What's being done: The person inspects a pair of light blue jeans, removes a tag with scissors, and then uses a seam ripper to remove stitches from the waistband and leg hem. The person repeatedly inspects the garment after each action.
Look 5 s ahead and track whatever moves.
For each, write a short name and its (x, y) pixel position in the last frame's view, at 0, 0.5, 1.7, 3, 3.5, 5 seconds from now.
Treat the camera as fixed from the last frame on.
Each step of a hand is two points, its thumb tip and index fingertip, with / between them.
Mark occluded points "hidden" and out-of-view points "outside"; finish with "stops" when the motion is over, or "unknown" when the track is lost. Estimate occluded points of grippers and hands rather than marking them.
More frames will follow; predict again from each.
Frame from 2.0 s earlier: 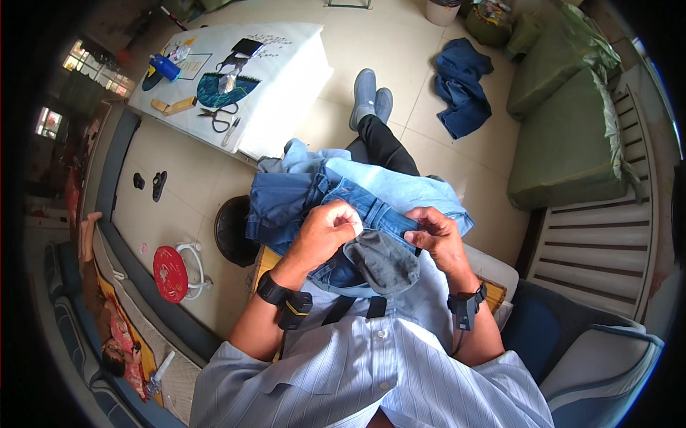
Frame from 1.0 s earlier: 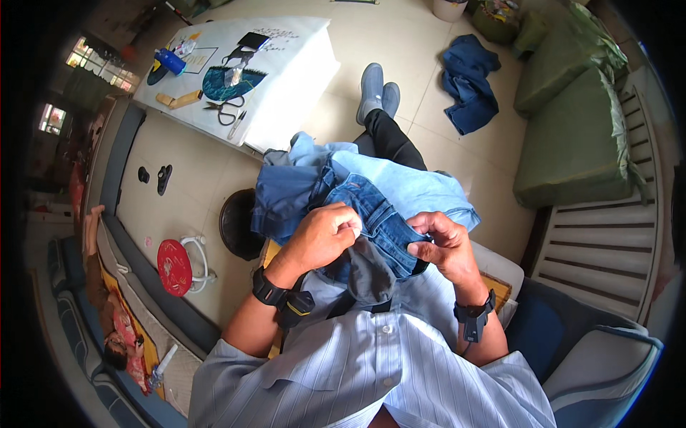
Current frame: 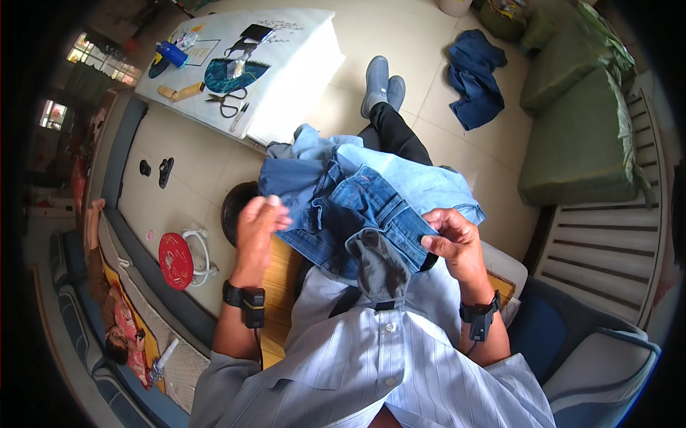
light blue inside-out jeans: (362, 203) (365, 202) (369, 194) (365, 203) (363, 217) (359, 220)
left hand: (280, 205)/(282, 210) (388, 263)/(392, 241) (356, 248)/(358, 235) (347, 215)/(349, 197) (333, 195)/(335, 174) (336, 206)/(336, 182)
right hand: (422, 245)/(424, 223) (412, 248)/(414, 246) (348, 294)/(348, 286) (350, 319)/(347, 306) (423, 216)/(430, 207) (421, 225)/(417, 207)

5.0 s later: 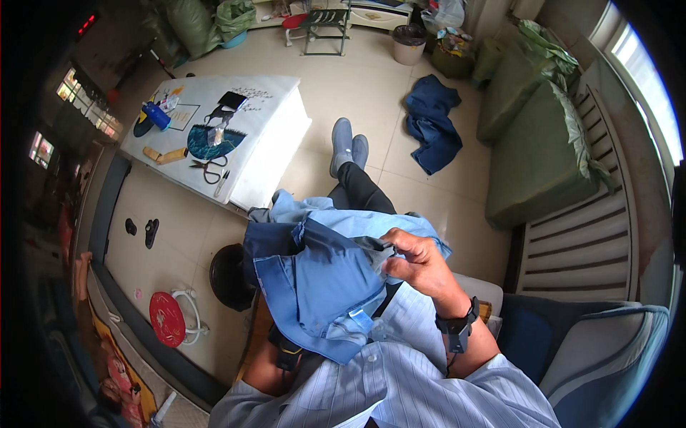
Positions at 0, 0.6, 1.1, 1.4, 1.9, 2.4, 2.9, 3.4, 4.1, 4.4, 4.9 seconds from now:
light blue inside-out jeans: (332, 267) (334, 268) (332, 267) (331, 267) (330, 269) (331, 268) (321, 269) (319, 267) (322, 254) (343, 247) (376, 239)
left hand: (312, 259)/(311, 238) (311, 260)/(309, 239) (315, 275)/(313, 253) (316, 280)/(315, 258) (323, 290)/(323, 267) (329, 291)/(329, 268) (346, 297)/(346, 272) (348, 297)/(349, 271) (377, 240)/(380, 228) (377, 233)/(384, 219) (312, 308)/(304, 258)
right hand: (383, 265)/(378, 250) (383, 265)/(375, 251) (378, 267)/(376, 252) (381, 255)/(375, 243) (375, 254)/(374, 242) (393, 257)/(396, 250) (384, 282)/(386, 267) (422, 249)/(429, 237) (360, 301)/(380, 258) (429, 238)/(429, 226) (479, 226)/(475, 210)

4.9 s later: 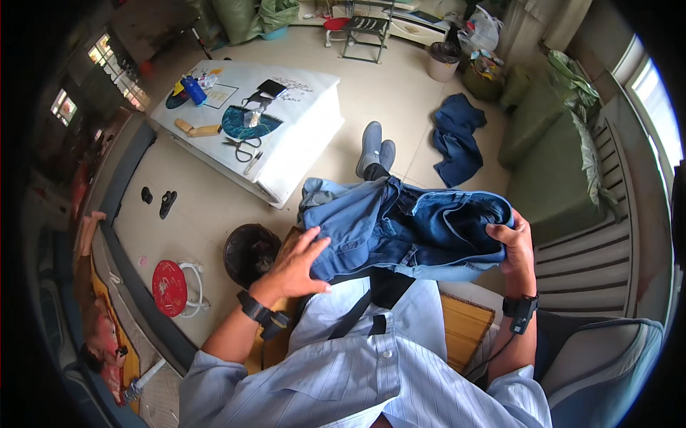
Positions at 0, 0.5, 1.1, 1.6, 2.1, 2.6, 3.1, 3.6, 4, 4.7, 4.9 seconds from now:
light blue inside-out jeans: (399, 228) (397, 229) (430, 192) (426, 194) (409, 207) (406, 211) (390, 228) (381, 238) (387, 235) (378, 239) (378, 238)
left hand: (326, 289)/(326, 239) (317, 216)/(310, 217) (293, 112)/(302, 109) (288, 122)/(299, 111) (275, 144)/(282, 133) (272, 165)/(279, 156) (272, 227)/(276, 225) (395, 241)/(393, 214) (394, 236)/(398, 238) (381, 253)/(384, 254) (381, 255)/(383, 257)
right hand: (493, 227)/(491, 213) (485, 231)/(484, 223) (586, 172)/(580, 163) (583, 174)/(578, 166) (555, 172)/(551, 172) (534, 178)/(528, 174) (490, 192)/(485, 184) (441, 196)/(440, 194) (465, 201)/(472, 197) (398, 270)/(401, 255) (405, 274)/(408, 257)

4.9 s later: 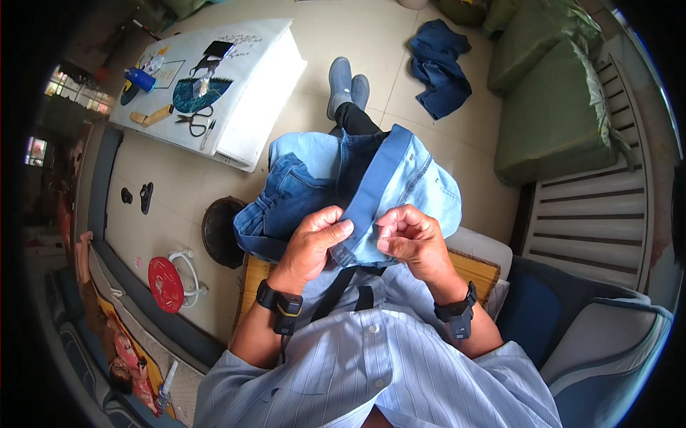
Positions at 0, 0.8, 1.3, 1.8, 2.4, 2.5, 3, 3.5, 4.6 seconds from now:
light blue inside-out jeans: (352, 195) (351, 200) (349, 195) (351, 199) (351, 212) (352, 213) (345, 198) stops
small metal thread snips: (207, 134) (207, 134) (207, 134) (207, 134) (206, 142) (205, 140) (326, 209) (409, 237) (378, 267)
left hand: (349, 224)/(352, 227) (331, 247)/(340, 222) (287, 209)/(288, 197) (220, 159)/(218, 157) (208, 156)/(204, 158) (209, 157)/(205, 160) (320, 234)/(316, 232) (321, 216)/(323, 207) (344, 255)/(351, 241)
right hand: (381, 245)/(382, 223) (408, 237)/(411, 220) (430, 213)/(431, 206) (432, 223)/(433, 217) (427, 226)/(430, 224) (427, 224)/(428, 222) (372, 239)/(369, 229) (409, 234)/(398, 238) (391, 262)/(371, 271)

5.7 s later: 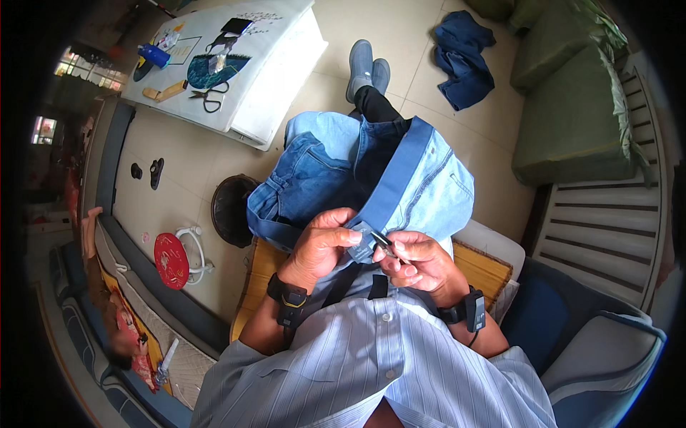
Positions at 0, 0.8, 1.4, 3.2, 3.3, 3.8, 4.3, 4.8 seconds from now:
small metal thread snips: (387, 246) (398, 249) (403, 242) (401, 225) (401, 226) (400, 227) (396, 226) (394, 227)
left hand: (355, 234)/(368, 224) (337, 226)/(357, 210) (325, 242)/(343, 214) (370, 223)/(370, 222) (369, 224)/(369, 223) (361, 231)/(359, 226) stops
right hand: (399, 243)/(381, 256) (413, 247)/(394, 258) (416, 239)/(397, 247) (406, 222)/(390, 231) (406, 222)/(390, 231) (406, 226)/(390, 234) stops

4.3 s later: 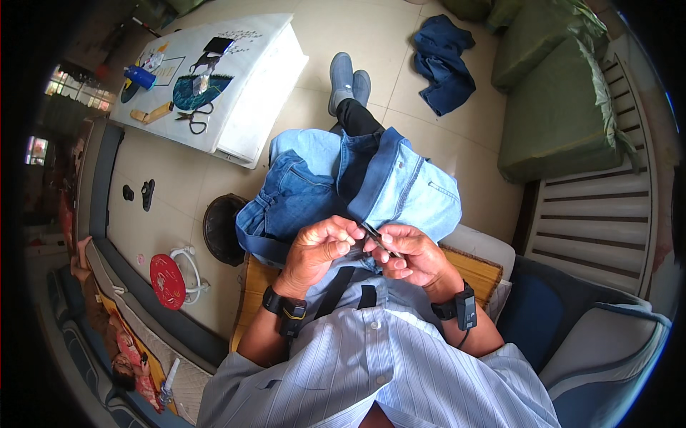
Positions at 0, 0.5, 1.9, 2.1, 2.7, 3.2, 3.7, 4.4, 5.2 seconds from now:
small metal thread snips: (378, 238) (377, 239) (376, 250) (375, 246) (371, 244) (387, 248) (422, 230) (430, 223) (434, 220)
left hand: (347, 246)/(347, 246) (345, 247)/(344, 244) (342, 237)/(343, 236) (344, 242)/(345, 241) (342, 245)/(341, 244) (297, 229)/(298, 228) (255, 206)/(242, 184) (395, 193)/(396, 188) (345, 205)/(351, 196)
right hand: (387, 236)/(373, 246) (387, 237)/(375, 248) (383, 246)/(370, 258) (383, 242)/(370, 254) (379, 241)/(368, 253) (394, 249)/(382, 254) (419, 240)/(417, 238) (420, 227)/(421, 230) (425, 223)/(424, 228)

